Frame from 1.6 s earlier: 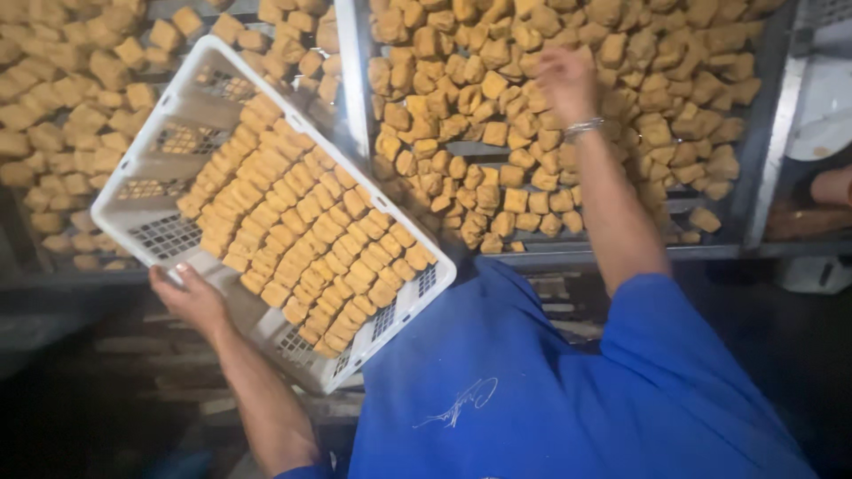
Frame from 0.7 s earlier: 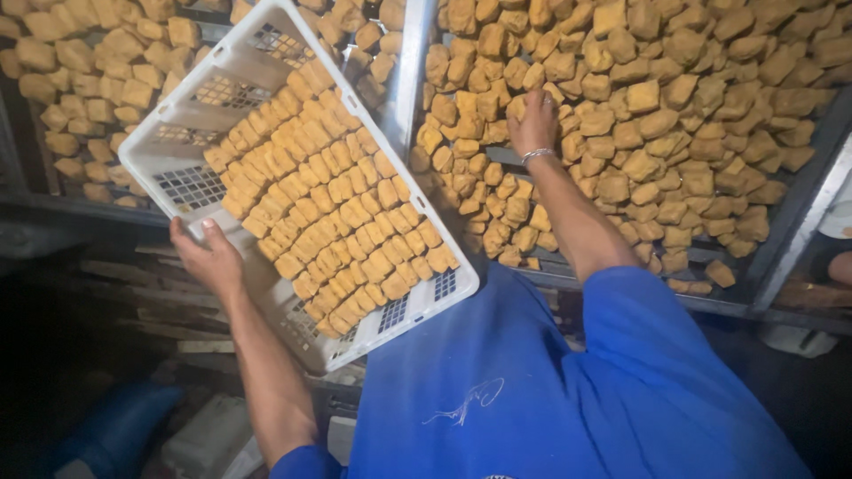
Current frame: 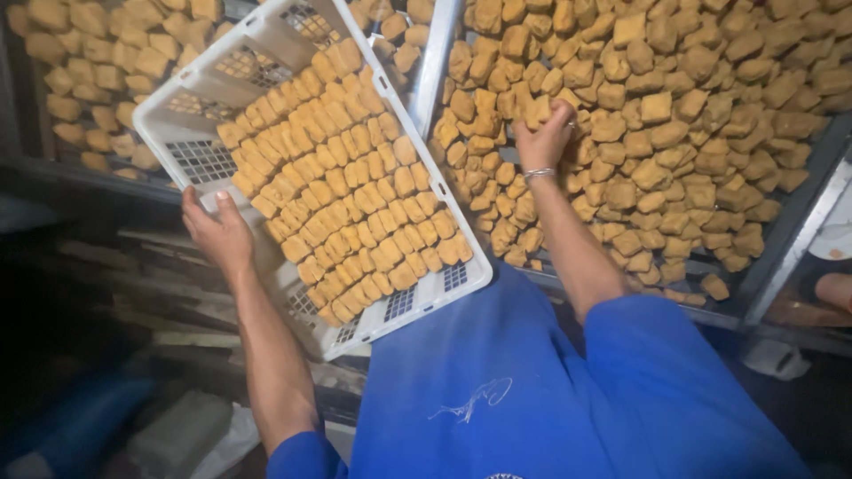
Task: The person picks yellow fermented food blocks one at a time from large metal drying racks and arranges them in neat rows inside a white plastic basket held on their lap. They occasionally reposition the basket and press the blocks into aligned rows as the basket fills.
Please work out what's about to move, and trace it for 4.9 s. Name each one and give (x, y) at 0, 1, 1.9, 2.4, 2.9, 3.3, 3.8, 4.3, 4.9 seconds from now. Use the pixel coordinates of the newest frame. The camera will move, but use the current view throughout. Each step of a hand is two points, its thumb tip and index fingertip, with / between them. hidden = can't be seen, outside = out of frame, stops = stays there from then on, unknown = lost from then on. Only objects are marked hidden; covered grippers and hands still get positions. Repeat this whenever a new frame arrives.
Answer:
white plastic basket: (313, 170) (317, 171) (317, 174) (324, 174) (343, 177) (352, 175) (337, 177) (315, 162) (312, 165)
handful of yellow food blocks: (541, 108) (475, 82) (528, 128) (530, 79) (317, 70) (338, 74) (331, 76) hidden hidden
handful of yellow food blocks: hidden hidden hidden hidden hidden hidden hidden (568, 126) (499, 102)
left hand: (222, 195)/(187, 186) (233, 193)/(197, 185) (234, 193)/(195, 183) (245, 186)/(207, 177) (271, 105)/(270, 88) (304, 83)/(307, 68) (318, 93)/(297, 72) (308, 100)/(284, 78) (302, 109)/(278, 86)
right hand: (511, 113)/(548, 94) (455, 95)/(497, 50) (527, 153)/(510, 119) (517, 96)/(550, 39) (338, 72)/(312, 78) (353, 67)/(320, 68) (327, 82)/(309, 67) (554, 147)/(556, 143) (499, 118)/(490, 110)

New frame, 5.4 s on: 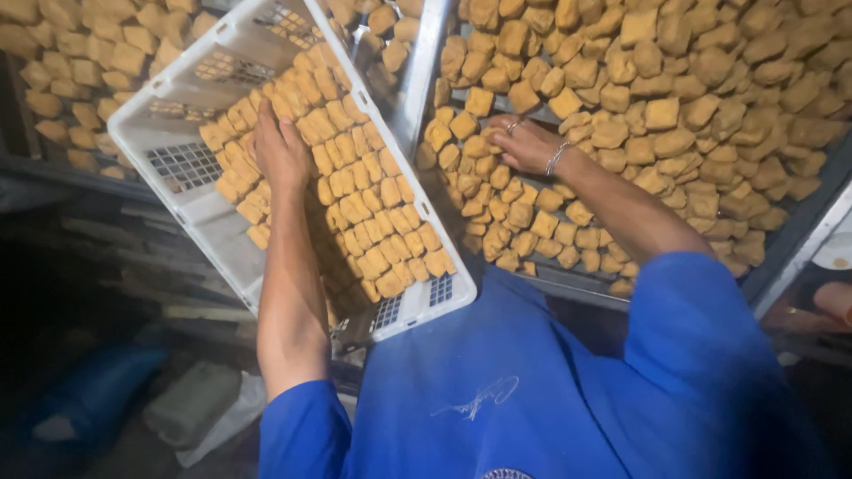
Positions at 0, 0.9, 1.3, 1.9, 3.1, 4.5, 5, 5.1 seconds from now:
white plastic basket: (293, 169) (293, 166) (296, 168) (302, 170) (357, 162) (314, 168) (303, 175) (301, 172)
handful of yellow food blocks: (498, 134) (522, 91) (459, 115) (448, 115) (241, 111) hidden hidden hidden
handful of yellow food blocks: hidden hidden hidden hidden hidden (583, 66) (567, 80) (554, 79)
left hand: (285, 113)/(262, 89) (288, 108)/(264, 84) (290, 105)/(265, 81) (280, 101)/(262, 74) (196, 83)/(214, 87) (241, 120)/(222, 133) (202, 213)/(177, 203) (207, 214)/(184, 205)
right hand: (496, 155)/(486, 136) (494, 106)/(499, 70) (452, 124)/(446, 83) (428, 134)/(451, 79) (277, 105)/(251, 111) (578, 78)/(570, 65) (556, 97)/(566, 81) (543, 97)/(554, 76)

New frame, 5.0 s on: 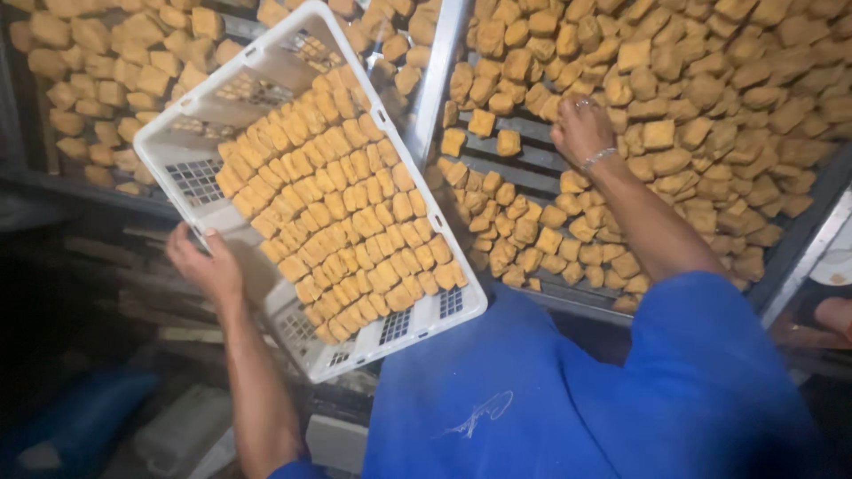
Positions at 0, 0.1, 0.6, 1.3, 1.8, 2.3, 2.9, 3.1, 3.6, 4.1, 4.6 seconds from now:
white plastic basket: (313, 193) (310, 191) (307, 191) (307, 190) (302, 189) (301, 189) (304, 188) (308, 187) (319, 186) (344, 196) (361, 203)
handful of yellow food blocks: (566, 105) (553, 104) (532, 137) (558, 127) (554, 101) (515, 132) (482, 113) (478, 114) (482, 108) (415, 63) (346, 81)
left hand: (214, 228)/(190, 219) (219, 229)/(196, 221) (218, 223)/(193, 220) (221, 223)/(195, 218) (223, 225)/(196, 220) (224, 225)/(197, 221) (227, 225)/(200, 221) (228, 223)/(201, 220) (236, 217)/(204, 213) (256, 225)/(227, 208) (296, 155)/(281, 131)
right hand: (556, 121)/(565, 106) (544, 121)/(553, 102) (521, 146)/(532, 128) (541, 136)/(556, 120) (535, 115)/(558, 87) (505, 146)/(510, 114) (478, 135)/(469, 108) (475, 136)/(463, 111) (466, 135)/(484, 81) (413, 103)/(414, 38) (360, 101)/(331, 85)

